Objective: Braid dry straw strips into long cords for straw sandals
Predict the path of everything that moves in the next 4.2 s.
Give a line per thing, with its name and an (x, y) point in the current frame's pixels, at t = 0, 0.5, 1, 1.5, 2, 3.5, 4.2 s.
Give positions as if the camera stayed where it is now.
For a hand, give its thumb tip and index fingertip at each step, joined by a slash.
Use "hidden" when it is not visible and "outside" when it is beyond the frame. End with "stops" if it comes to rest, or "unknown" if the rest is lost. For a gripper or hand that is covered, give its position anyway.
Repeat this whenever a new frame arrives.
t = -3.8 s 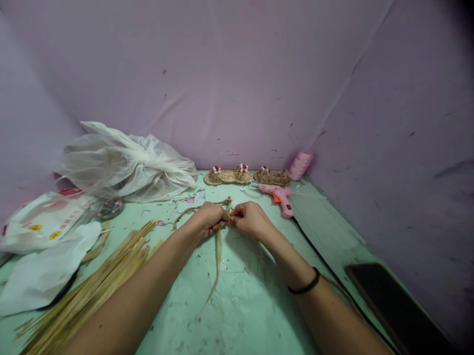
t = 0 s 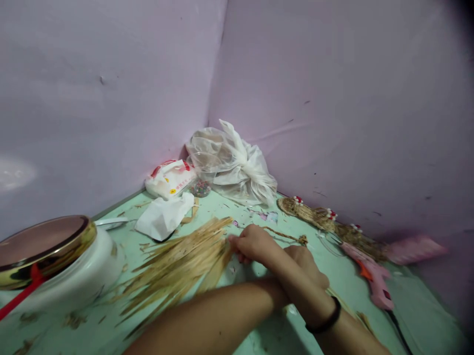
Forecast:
dry straw strip: (215, 271) (227, 252) (385, 325) (348, 315) (348, 311) (288, 298) (285, 304)
right hand: (232, 243)/(239, 258) (259, 215)/(262, 218) (348, 262)/(351, 269) (319, 268)/(315, 267) (321, 267)/(318, 273) (316, 259)/(325, 262) (313, 265)/(323, 269)

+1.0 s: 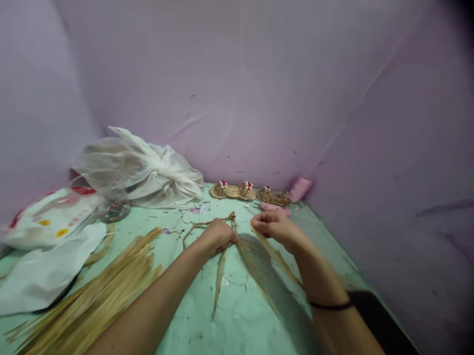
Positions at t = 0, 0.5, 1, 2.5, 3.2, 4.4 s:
dry straw strip: (276, 257) (266, 262) (264, 259) (216, 280) (217, 286) hidden
right hand: (251, 224)/(255, 228) (243, 237)/(241, 237) (242, 236)/(242, 242) (234, 232)/(240, 231) (236, 238)/(241, 237) (240, 242)/(240, 239)

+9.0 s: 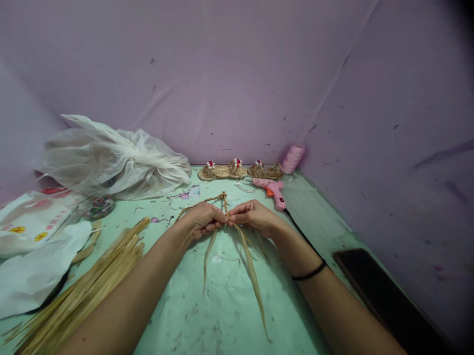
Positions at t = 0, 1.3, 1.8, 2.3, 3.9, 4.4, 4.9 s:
left hand: (228, 221)/(227, 223) (226, 221)/(222, 221) (224, 224)/(221, 229) (233, 226)/(231, 227) (226, 224)/(223, 224) (221, 228)/(218, 235) (231, 238)/(229, 236)

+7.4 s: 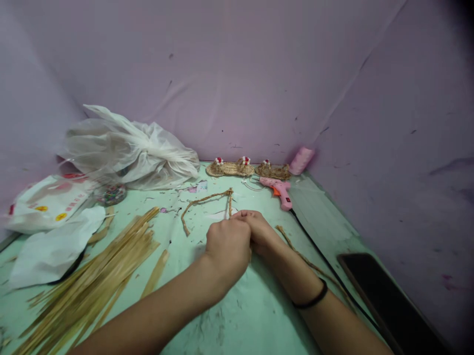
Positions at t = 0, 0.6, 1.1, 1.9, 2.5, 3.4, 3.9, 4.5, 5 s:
left hand: (249, 244)/(250, 240) (232, 222)/(232, 226) (231, 226)/(228, 226) (229, 228)/(228, 228) (232, 227)/(231, 228) (171, 210)/(167, 216) (186, 134)/(187, 134) (218, 234)/(219, 239) (240, 234)/(236, 240)
right hand: (234, 224)/(233, 221) (232, 225)/(231, 222) (235, 227)/(233, 226) (230, 238)/(230, 238) (234, 228)/(233, 229) (231, 227)/(233, 229) (231, 227)/(233, 229) (232, 227)/(231, 229) (234, 229)/(233, 228)

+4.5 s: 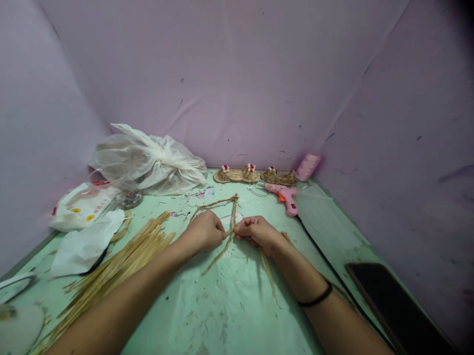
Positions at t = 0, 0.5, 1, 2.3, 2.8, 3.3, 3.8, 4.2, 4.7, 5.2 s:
dry straw strip: hidden hidden hidden hidden (136, 277) (177, 270) (214, 276) (214, 276) (213, 274) (209, 271)
left hand: (224, 237)/(224, 242) (244, 238)/(240, 244) (235, 234)/(232, 237) (82, 106)/(95, 90) (173, 238)/(171, 241) (209, 230)/(209, 237) (232, 231)/(228, 241) (236, 229)/(231, 239) (237, 231)/(231, 238) (235, 230)/(227, 238)

